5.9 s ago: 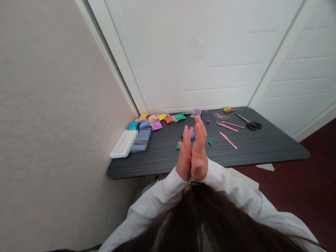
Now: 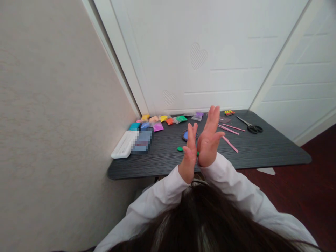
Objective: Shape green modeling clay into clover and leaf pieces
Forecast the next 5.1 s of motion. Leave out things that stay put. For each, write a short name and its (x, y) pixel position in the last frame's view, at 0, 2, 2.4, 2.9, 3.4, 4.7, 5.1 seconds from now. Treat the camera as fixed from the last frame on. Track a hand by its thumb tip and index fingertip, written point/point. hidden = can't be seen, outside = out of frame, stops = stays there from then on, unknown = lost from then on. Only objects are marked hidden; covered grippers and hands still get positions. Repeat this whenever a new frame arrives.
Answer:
small green clay piece: (198, 155) (191, 156) (185, 159) (181, 158) (188, 152) stops
left hand: (182, 147)/(192, 124) (180, 142)/(197, 132) (179, 141)/(196, 137) (173, 139)/(189, 134) (186, 151)/(187, 148) (185, 153)/(189, 151) (184, 152)/(190, 151)
right hand: (221, 137)/(218, 110) (202, 134)/(207, 115) (191, 132)/(194, 117) (187, 162)/(183, 154) (190, 155)/(190, 151) stops

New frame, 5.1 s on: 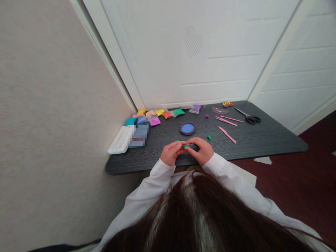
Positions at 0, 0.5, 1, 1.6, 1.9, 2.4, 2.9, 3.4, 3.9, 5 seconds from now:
left hand: (182, 145)/(187, 143) (182, 145)/(186, 142) (181, 144)/(186, 142) (182, 145)/(186, 141) (182, 145)/(184, 136) (184, 146)/(185, 143) (184, 146)/(184, 143) (186, 149)/(186, 144) stops

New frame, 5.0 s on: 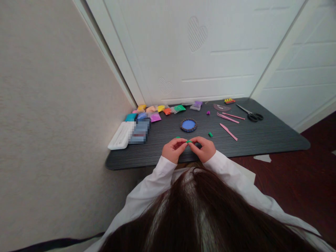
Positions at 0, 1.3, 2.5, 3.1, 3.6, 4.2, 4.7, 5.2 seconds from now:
left hand: (188, 145)/(187, 142) (188, 144)/(186, 141) (186, 148)/(187, 141) (187, 148)/(188, 142) (170, 139)/(170, 136) (185, 146)/(185, 142) stops

